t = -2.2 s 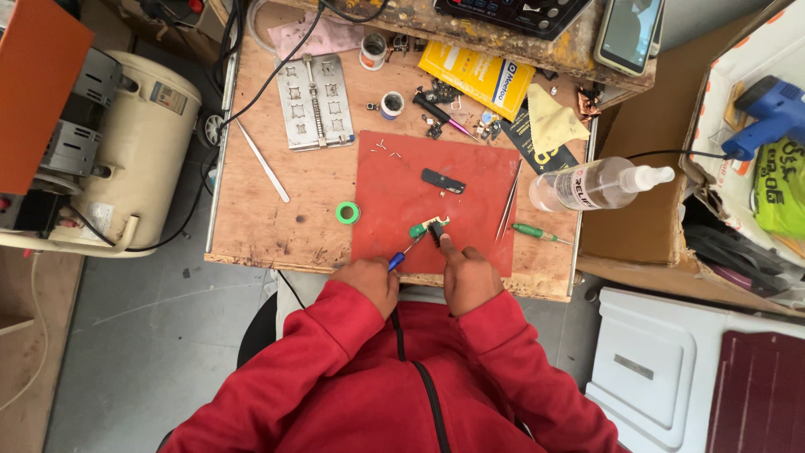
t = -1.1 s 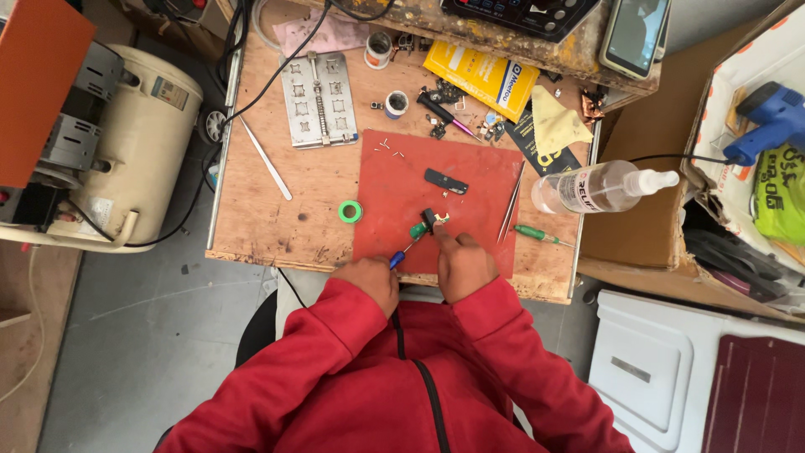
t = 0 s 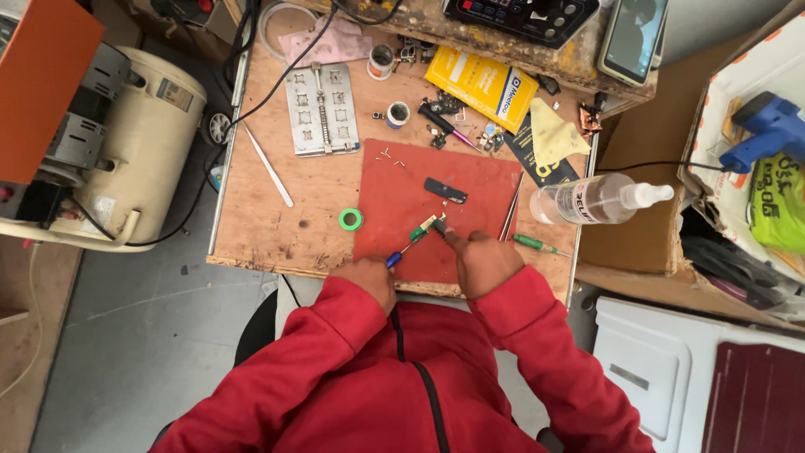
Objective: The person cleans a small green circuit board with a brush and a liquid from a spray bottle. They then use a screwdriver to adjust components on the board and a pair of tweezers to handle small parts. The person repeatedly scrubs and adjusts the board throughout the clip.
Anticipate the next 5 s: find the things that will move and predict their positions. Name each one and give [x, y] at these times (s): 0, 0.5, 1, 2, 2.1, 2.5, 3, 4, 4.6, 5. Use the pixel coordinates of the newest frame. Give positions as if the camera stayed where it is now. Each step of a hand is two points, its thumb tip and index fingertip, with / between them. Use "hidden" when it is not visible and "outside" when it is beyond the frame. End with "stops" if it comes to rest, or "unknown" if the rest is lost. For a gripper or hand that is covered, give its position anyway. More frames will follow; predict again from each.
black cleaning brush: [457, 245] [447, 249] [468, 247] [469, 267] [468, 266] [467, 265] [469, 262] [462, 239] [470, 250] [470, 250]
blue-handled soldering iron: [394, 259] [389, 252] [389, 258] [378, 235] [379, 229] [383, 226] [386, 222] [314, 200] stops
left hand: [388, 272]/[377, 276] [371, 270]/[366, 266] [382, 268]/[372, 271] [368, 254]/[365, 238] [363, 257]/[367, 229] [362, 257]/[368, 230] [377, 251]/[377, 238] [313, 221]/[302, 209] [312, 222]/[297, 205] [313, 221]/[294, 200]
right hand: [465, 252]/[450, 233] [459, 259]/[441, 236] [475, 253]/[461, 240] [466, 260]/[457, 259] [467, 258]/[457, 257] [468, 258]/[463, 259] [473, 257]/[469, 253] [462, 245]/[461, 223] [699, 57]/[685, 15] [656, 60]/[646, 15]

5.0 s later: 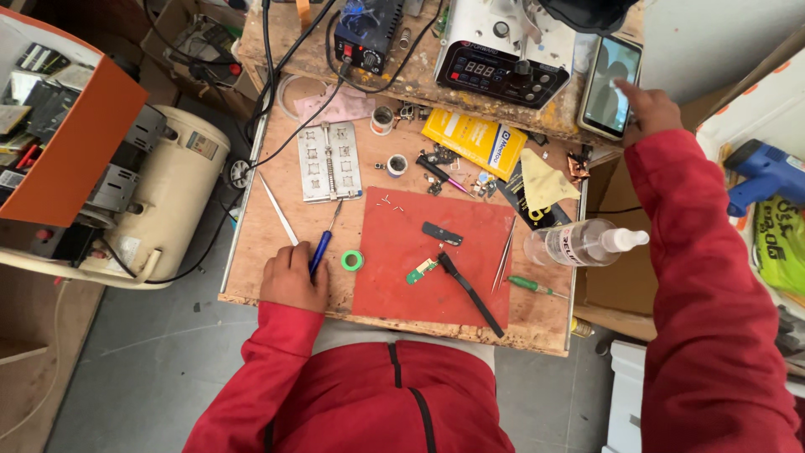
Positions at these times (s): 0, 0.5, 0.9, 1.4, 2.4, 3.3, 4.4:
left hand: [323, 263]/[307, 244] [320, 266]/[305, 244] [321, 268]/[303, 241] [321, 269]/[301, 241] [315, 270]/[292, 241] [390, 314]/[394, 292] [406, 310]/[403, 288]
right hand: [633, 121]/[618, 86] [643, 125]/[625, 83] [642, 135]/[637, 108] [642, 138]/[635, 103] [630, 136]/[618, 84] [626, 139]/[613, 86] unknown

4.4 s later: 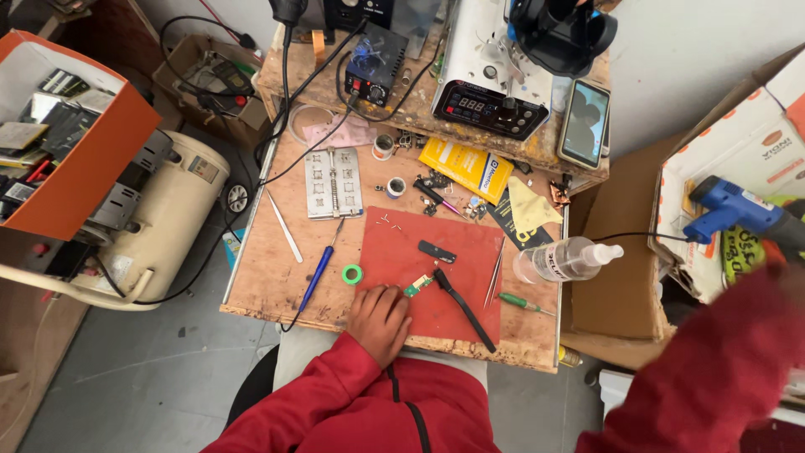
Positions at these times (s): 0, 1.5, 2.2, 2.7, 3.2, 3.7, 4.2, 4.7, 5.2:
black cleaning brush: [465, 308] [449, 309] [444, 312] [446, 311] [447, 308] [447, 305] [487, 304] [468, 304] [456, 306]

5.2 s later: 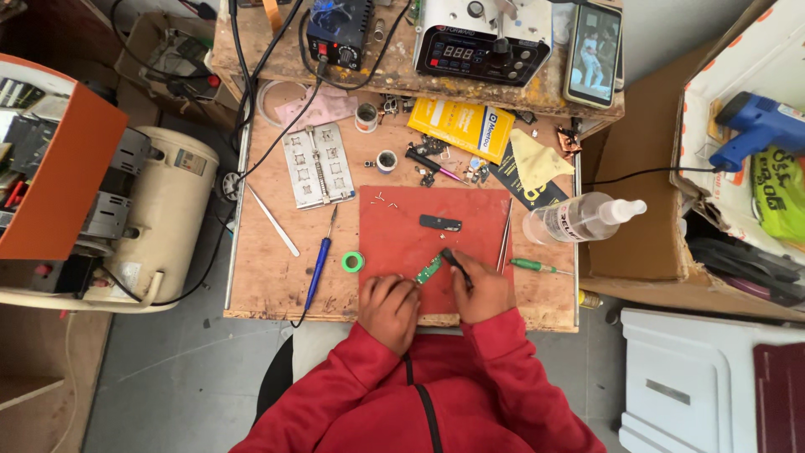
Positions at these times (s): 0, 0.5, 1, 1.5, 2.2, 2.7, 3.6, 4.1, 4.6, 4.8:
black cleaning brush: [464, 276] [473, 287] [465, 269] [450, 279] stops
right hand: [457, 269]/[457, 249] [449, 284]/[440, 263] [451, 272]/[452, 263] [443, 276]/[445, 259] [445, 272]/[444, 255] stops

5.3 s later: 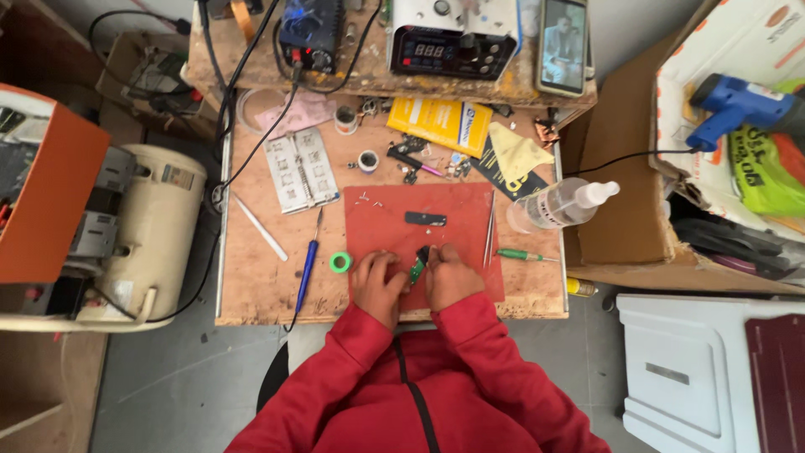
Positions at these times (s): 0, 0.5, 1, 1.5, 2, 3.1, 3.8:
left hand: [399, 289]/[404, 278] [402, 290]/[406, 280] [411, 284]/[410, 276] [399, 320]/[390, 315] [382, 299]/[397, 270] [409, 277]/[404, 269] [412, 270]/[407, 267]
right hand: [431, 261]/[433, 256] [428, 262]/[429, 256] [429, 262]/[430, 253] [427, 260]/[429, 253] [427, 263]/[429, 253] [448, 277]/[442, 243] [528, 202]/[621, 182]

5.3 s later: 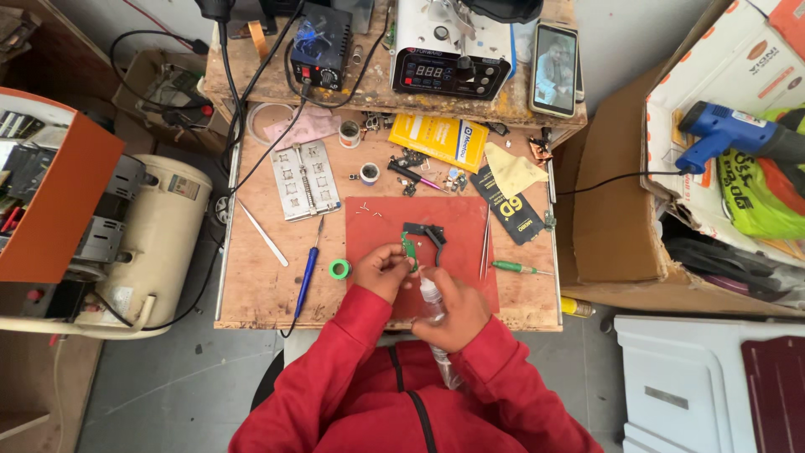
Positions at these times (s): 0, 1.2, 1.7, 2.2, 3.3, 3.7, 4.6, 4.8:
small green circuit board: [409, 249] [411, 272] [406, 286] [401, 300] [406, 268] [399, 261] [396, 255] [391, 256]
clear spray bottle: [440, 330] [429, 333] [434, 335] [434, 337] [427, 335] [586, 241] [570, 194] [570, 194]
left hand: [408, 262]/[411, 251] [403, 283]/[411, 269] [406, 288]/[418, 277] [407, 278]/[413, 270] [402, 287]/[406, 266] [401, 275]/[402, 265] [397, 271]/[400, 267] [398, 271]/[395, 265]
right hand: [416, 321]/[422, 269] [409, 331]/[408, 277] [415, 336]/[414, 282] [416, 337]/[413, 286] [415, 340]/[409, 290] [570, 229]/[645, 205] [564, 203]/[644, 190] [557, 229]/[567, 233]

